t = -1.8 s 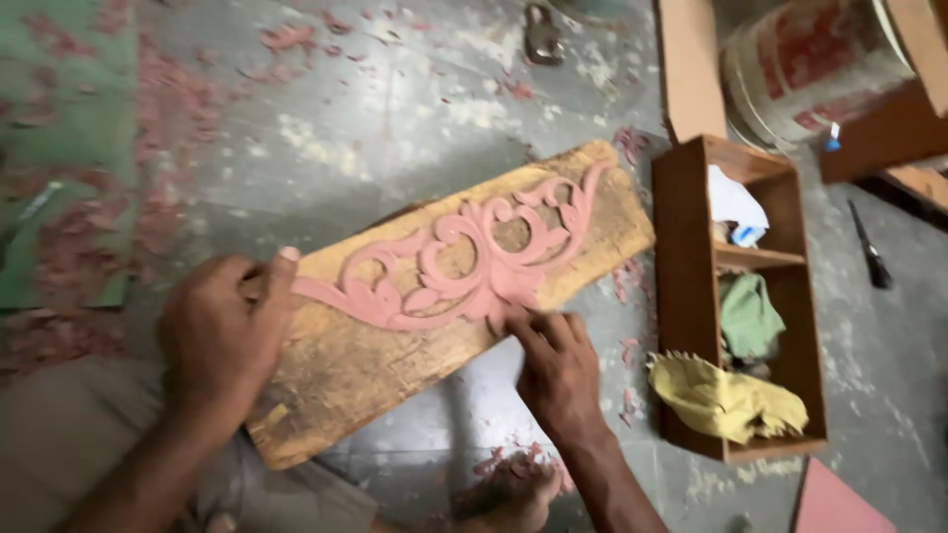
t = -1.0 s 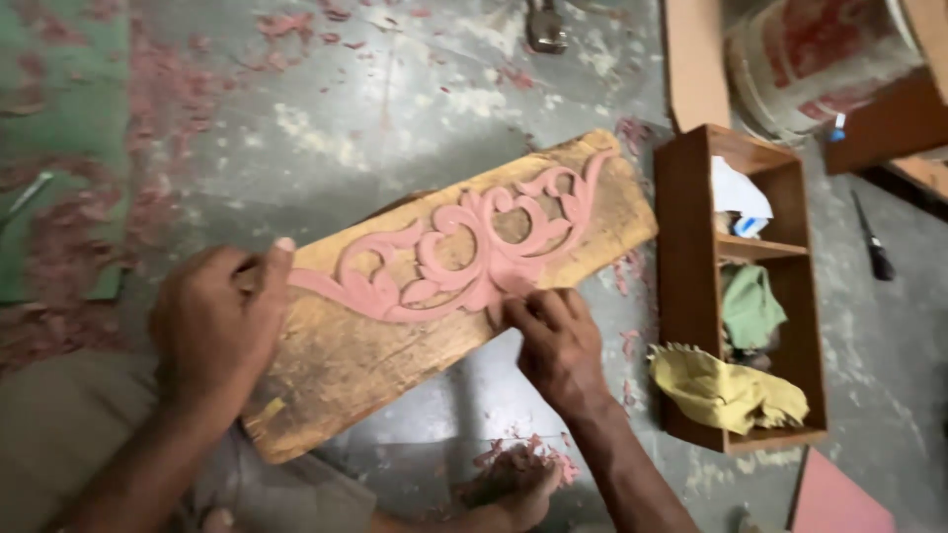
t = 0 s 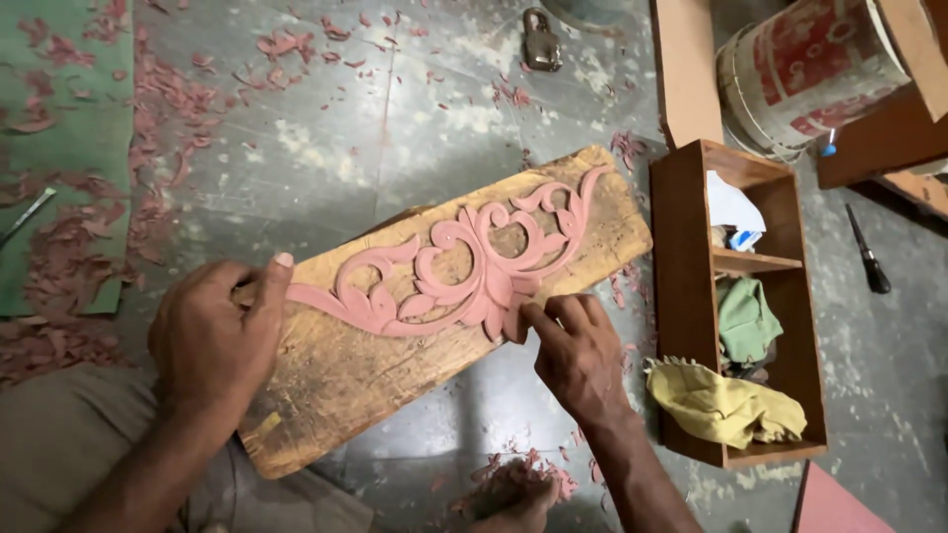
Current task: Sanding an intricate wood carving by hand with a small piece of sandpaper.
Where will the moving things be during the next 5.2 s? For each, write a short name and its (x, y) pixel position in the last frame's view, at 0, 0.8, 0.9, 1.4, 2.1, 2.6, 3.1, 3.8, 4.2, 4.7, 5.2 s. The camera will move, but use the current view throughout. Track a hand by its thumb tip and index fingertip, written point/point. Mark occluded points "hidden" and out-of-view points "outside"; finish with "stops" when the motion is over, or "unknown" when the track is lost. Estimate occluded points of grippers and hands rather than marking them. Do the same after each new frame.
wooden block with pink floral carving: (447, 302) (453, 301) (448, 303) (449, 305) (475, 278) (467, 275) (408, 335) (407, 315) (400, 304) (388, 298) (396, 337)
small piece of sandpaper: (517, 320) (540, 303) (526, 306) (519, 306) (610, 355) (562, 444) (490, 346) (472, 262) (473, 243) (509, 265) outside
left hand: (284, 266)/(260, 286) (290, 267)/(262, 287) (284, 266)/(257, 285) (287, 266)/(264, 289) (283, 260)/(254, 281) (274, 286)/(255, 307) (242, 439)/(221, 445) (400, 517)/(324, 493) outside/(361, 489) outside/(394, 493) unknown
right hand: (555, 329)/(528, 305) (569, 312)/(538, 288) (559, 312)/(533, 290) (549, 316)/(527, 290) (608, 359)/(605, 353) (571, 452)/(569, 433) (513, 354)/(502, 347) (477, 266)/(475, 269) (478, 252)/(478, 252) (512, 270)/(505, 268) outside

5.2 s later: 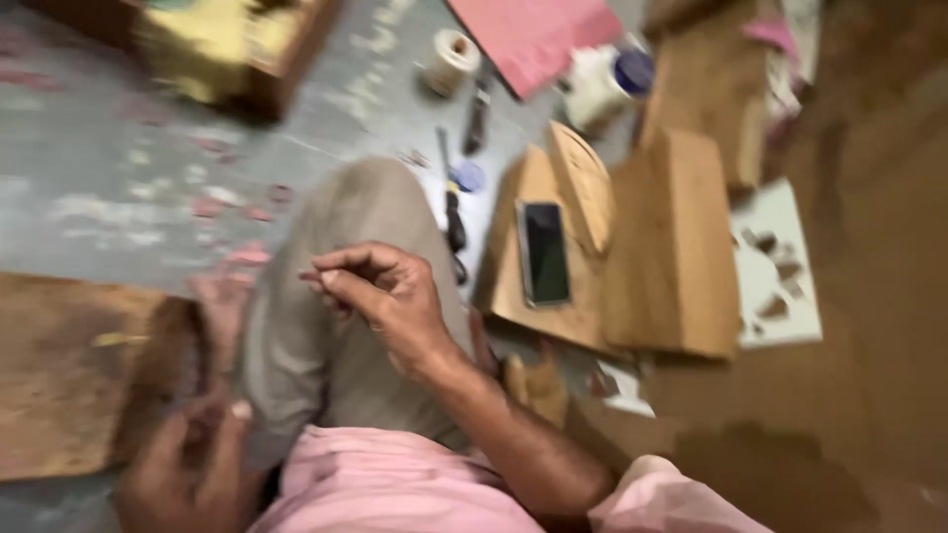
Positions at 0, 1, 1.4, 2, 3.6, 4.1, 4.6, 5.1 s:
wooden block with pink floral carving: outside (180, 347) (188, 363) (97, 380) outside stops
small piece of sandpaper: (314, 277) hidden hidden hidden hidden (324, 365) (248, 386) outside
right hand: (332, 281)/(322, 268) (535, 333)/(541, 326) (613, 368)/(616, 367) (586, 406)/(587, 401) unknown

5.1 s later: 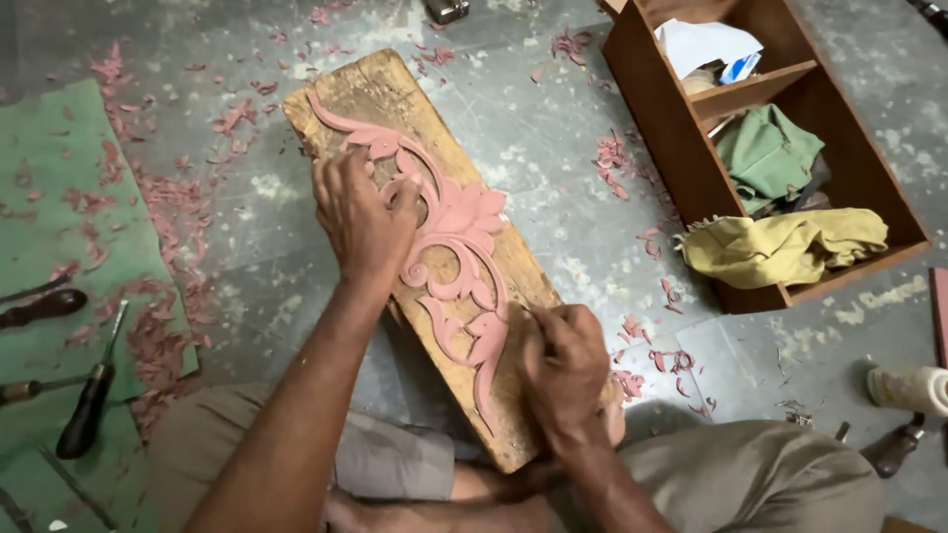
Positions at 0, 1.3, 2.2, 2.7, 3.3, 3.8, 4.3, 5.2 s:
wooden block with pink floral carving: (449, 255) (456, 236) (455, 237) (459, 240) stops
small piece of sandpaper: (527, 312) (507, 277) (502, 266) (517, 286) (512, 279) (513, 284) (499, 255) (497, 246)
left hand: (412, 184)/(369, 154) (433, 176)/(391, 140) (428, 173)/(387, 139) (432, 170)/(387, 133) (435, 167)/(393, 131) stops
right hand: (534, 323)/(536, 308) (515, 302)/(513, 287) (514, 291)/(512, 276) (519, 296)/(514, 276) (517, 295)/(513, 272) (516, 298)/(513, 272) (515, 285)/(507, 259) (505, 266)/(496, 239)

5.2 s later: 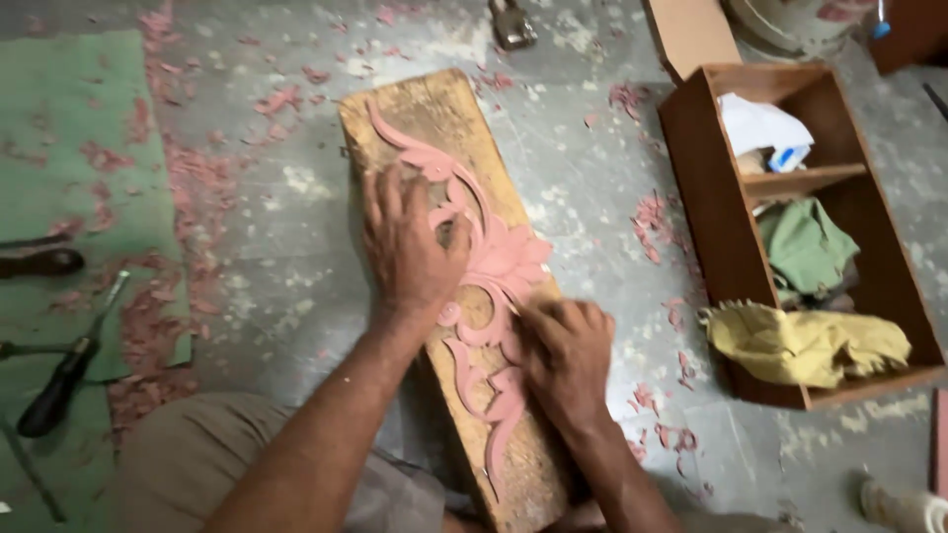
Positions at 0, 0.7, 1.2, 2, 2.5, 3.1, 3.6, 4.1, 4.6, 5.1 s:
small piece of sandpaper: (514, 308) (508, 287) (507, 292) (513, 296) (502, 290) (539, 376) (532, 333) (538, 353) (532, 335) (562, 395)
right hand: (520, 328)/(514, 301) (523, 311)/(509, 284) (520, 313)/(504, 283) (524, 315)/(505, 287) (526, 323)/(511, 295) (542, 387)/(544, 365) (545, 360)/(539, 337) (548, 368)/(545, 345) (540, 355)/(537, 329) (565, 409)/(562, 387)

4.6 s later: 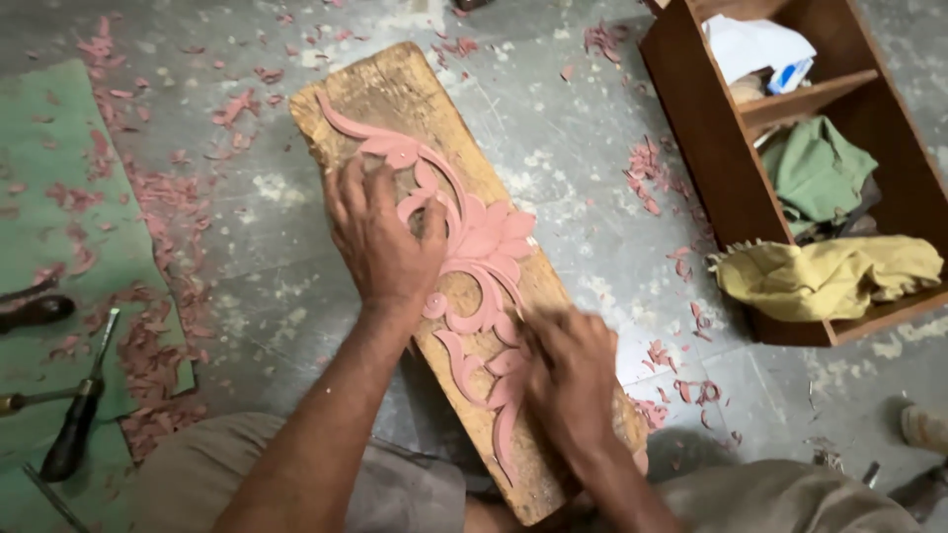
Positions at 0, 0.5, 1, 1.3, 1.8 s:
wooden block with pink floral carving: (467, 277) (464, 268) (466, 279) (475, 281) (482, 262)
small piece of sandpaper: (521, 315) (555, 379) (536, 350) (619, 428) (622, 390)
left hand: (435, 201)/(387, 163) (438, 200)/(392, 163) (444, 205)/(399, 168) (443, 194)/(396, 158) (380, 59)/(349, 80)
right hand: (531, 337)/(525, 309) (559, 393)/(554, 371) (554, 375)/(545, 351) (622, 439)/(617, 429) (628, 393)/(619, 387)

